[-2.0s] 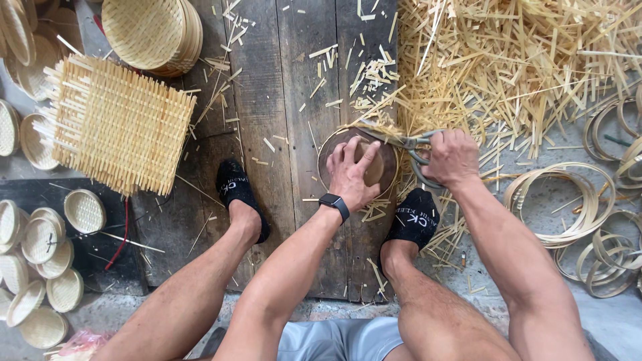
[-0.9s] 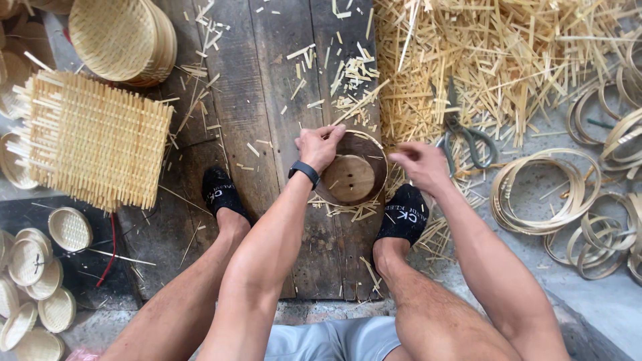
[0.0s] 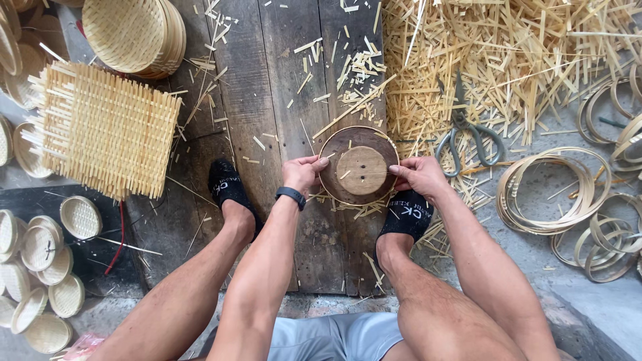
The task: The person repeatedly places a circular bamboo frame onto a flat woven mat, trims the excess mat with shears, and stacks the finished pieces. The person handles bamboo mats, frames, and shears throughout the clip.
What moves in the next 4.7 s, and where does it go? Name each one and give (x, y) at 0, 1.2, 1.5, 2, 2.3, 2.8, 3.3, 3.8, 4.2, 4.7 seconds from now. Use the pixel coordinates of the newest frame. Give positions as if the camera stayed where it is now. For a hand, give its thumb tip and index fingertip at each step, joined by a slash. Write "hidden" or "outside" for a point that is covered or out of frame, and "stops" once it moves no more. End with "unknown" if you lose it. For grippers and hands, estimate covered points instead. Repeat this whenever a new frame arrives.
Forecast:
round wooden mold: (359, 166) (367, 171) (377, 155) (370, 134) (408, 164) (413, 171) (346, 144) stops
round woven bamboo tray: (358, 166) (310, 170) (295, 161) (273, 145) (288, 186) outside stops
woven bamboo mat: (108, 130) (108, 130) (108, 130) (108, 130) (108, 130) (108, 130) (108, 130) (93, 114) (107, 113) (75, 97)
left hand: (326, 158)/(324, 155) (363, 168)/(351, 144) (369, 159)/(355, 129) (340, 128)/(342, 125) (297, 158)/(297, 161) (329, 98)/(323, 89) (305, 139)/(294, 122) (178, 142)/(135, 125) (132, 155)/(121, 158) (51, 133)/(54, 139)
right hand: (392, 167)/(391, 169) (360, 169)/(365, 154) (372, 155)/(374, 142) (370, 143)/(363, 141) (434, 161)/(406, 153) (438, 166)/(413, 162) (371, 149)/(367, 153) (370, 156)/(369, 168) (376, 157)/(373, 168) (376, 157)/(373, 166)

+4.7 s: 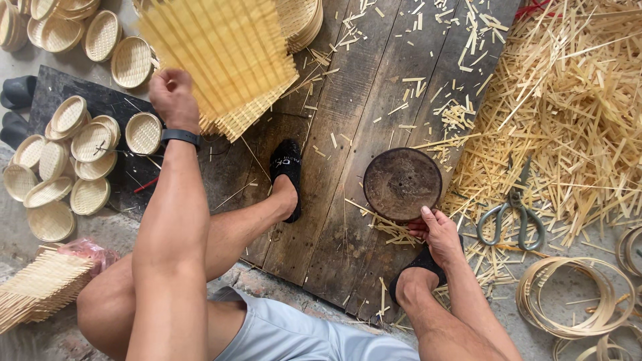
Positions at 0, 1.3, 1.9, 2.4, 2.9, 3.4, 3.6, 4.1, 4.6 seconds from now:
woven bamboo mat: (219, 48) (393, 194) (410, 197) stops
circular bamboo frame: hidden hidden outside outside (500, 349) (435, 323) (434, 312) (451, 176) (423, 207)
left hand: (180, 66)/(179, 71) (360, 180)/(344, 160) (402, 186)/(403, 172) (500, 289)/(516, 268) (464, 252)/(486, 245) (447, 184)/(412, 236) (421, 174)/(408, 229) (379, 129)/(384, 149) (401, 138)/(384, 158)
right hand: (426, 208)/(417, 215) (505, 248)/(523, 251) (624, 317)/(622, 312) outside (482, 303)/(498, 280) (430, 256)/(439, 250) (418, 242)/(427, 232) (555, 205)/(509, 204) (503, 189)/(487, 216)

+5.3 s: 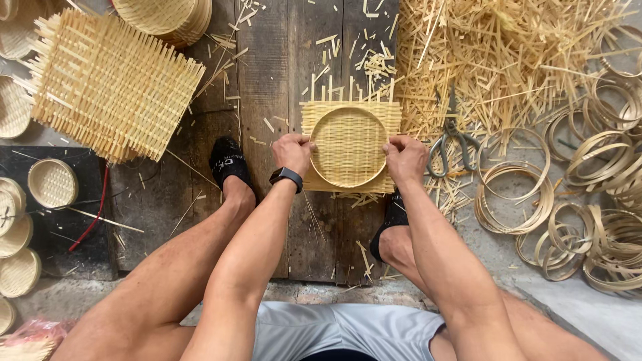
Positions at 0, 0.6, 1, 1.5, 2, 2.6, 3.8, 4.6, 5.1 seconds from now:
metal shears: (449, 128) (449, 128) (449, 128) (449, 128) (449, 128) (449, 128) (447, 156) (406, 146) (404, 142)
woven bamboo mat: (349, 145) (349, 145) (349, 145) (347, 144) (361, 135) (352, 142) (351, 139) (353, 149) (354, 151)
left hand: (311, 144)/(308, 137) (312, 142)/(308, 135) (313, 142)/(310, 139) (321, 124)/(319, 118) (352, 108)/(351, 106) (348, 106)/(343, 110) (360, 163)/(346, 117) (362, 175)/(356, 129) (343, 176)/(369, 137)
right hand: (387, 145)/(390, 139) (387, 142)/(392, 136) (389, 146)/(394, 141) (354, 173)/(365, 121) (334, 180)/(336, 140) (372, 104)/(365, 108) (433, 175)/(436, 170) (423, 155)/(431, 151) (415, 157)/(431, 145)

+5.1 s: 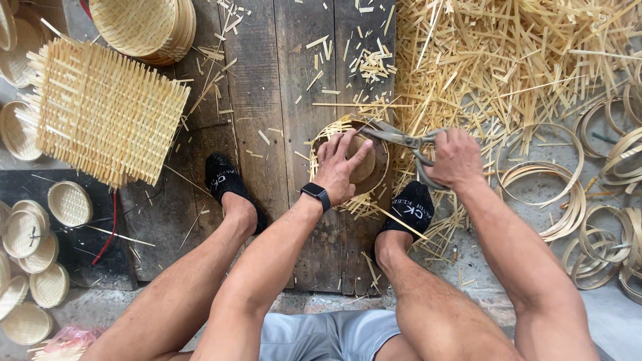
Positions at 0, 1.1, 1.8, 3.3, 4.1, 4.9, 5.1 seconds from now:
metal shears: (411, 143) (406, 141) (394, 138) (399, 143) (407, 147) (460, 128) (444, 186)
left hand: (346, 183)/(372, 141) (351, 193)/(357, 140) (349, 191)/(368, 142) (340, 193)/(376, 159) (332, 196)/(368, 162) (367, 194)/(352, 144) (370, 191)/(348, 147)
right hand: (425, 157)/(444, 144) (426, 143)/(437, 146) (413, 149)/(437, 145) (422, 147)/(434, 147) (429, 152)/(442, 157) (444, 147)/(467, 155) (446, 207)/(458, 199)

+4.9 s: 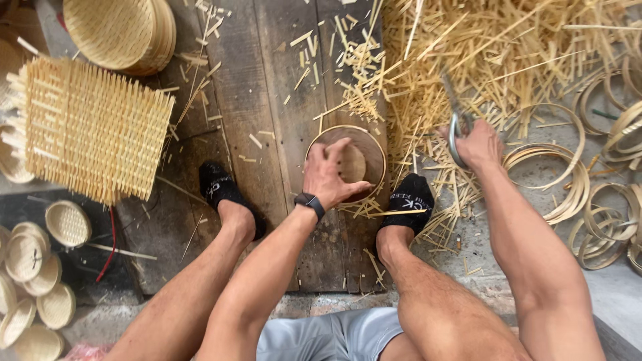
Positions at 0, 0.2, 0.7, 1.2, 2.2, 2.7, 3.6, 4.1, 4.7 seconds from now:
metal shears: (455, 112) (443, 173) (488, 56) (448, 90) stops
round wooden mold: (346, 163) (348, 165) (347, 164) (353, 167) (359, 136) (361, 134) (345, 146) (372, 141) (415, 156)
woven bamboo mat: (346, 164) (348, 166) (349, 167) (353, 165) (341, 148) (341, 148) (335, 151) (357, 130) (312, 128)
circular bamboo frame: (346, 164) (348, 166) (349, 167) (353, 165) (341, 148) (341, 148) (335, 151) (359, 132) (312, 128)
pile of bamboo trimmings: (487, 60) (487, 60) outside outside stops
left hand: (365, 188)/(345, 139) (367, 185)/(342, 142) (357, 179)/(337, 141) (354, 124)/(349, 125) (319, 127)/(312, 136) (331, 145)/(333, 145) (337, 177)/(335, 170) (348, 146)/(343, 127) (288, 145)/(291, 151)
right hand: (440, 133)/(464, 140) (446, 194)/(458, 186) (469, 74)/(508, 82) (388, 155)/(392, 148) (394, 127)/(396, 128) (391, 132)/(387, 130) (380, 161)/(382, 159) (363, 155)/(373, 137) (430, 163)/(417, 153)

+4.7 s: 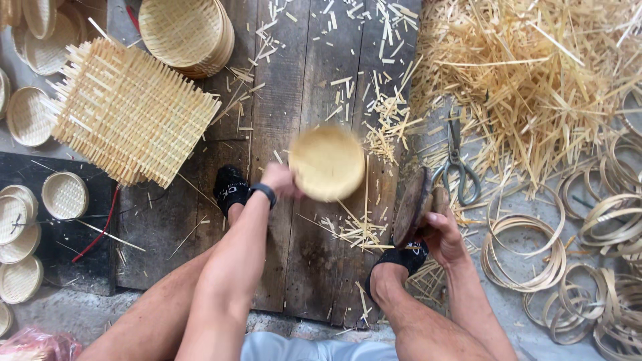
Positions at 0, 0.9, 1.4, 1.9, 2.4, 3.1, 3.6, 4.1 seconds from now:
round wooden mold: (417, 207) (354, 171) hidden hidden hidden hidden hidden hidden
woven bamboo mat: (327, 162) hidden hidden hidden hidden hidden outside outside
circular bamboo frame: (327, 162) hidden hidden hidden hidden hidden outside outside
woven bamboo mat: (132, 112) (132, 112) (337, 166) (354, 178) (343, 182) (344, 173) stops
circular bamboo frame: (526, 219) (526, 219) (526, 219) (526, 219) (526, 219) (581, 174) (460, 255) (403, 238)
left hand: (301, 173)/(301, 178) (195, 136)/(168, 96) (329, 198)/(350, 185) (322, 177)/(315, 172) (312, 185)/(299, 171) (453, 205)/(456, 183) (439, 186)/(457, 184) (381, 128)/(389, 183)
right hand: (431, 215)/(419, 204) (375, 194)/(369, 198) (401, 195)/(391, 177) (387, 185)/(391, 177) (467, 216)/(490, 214) (514, 218)/(526, 213) (457, 201)/(462, 186) (394, 181)/(394, 173)

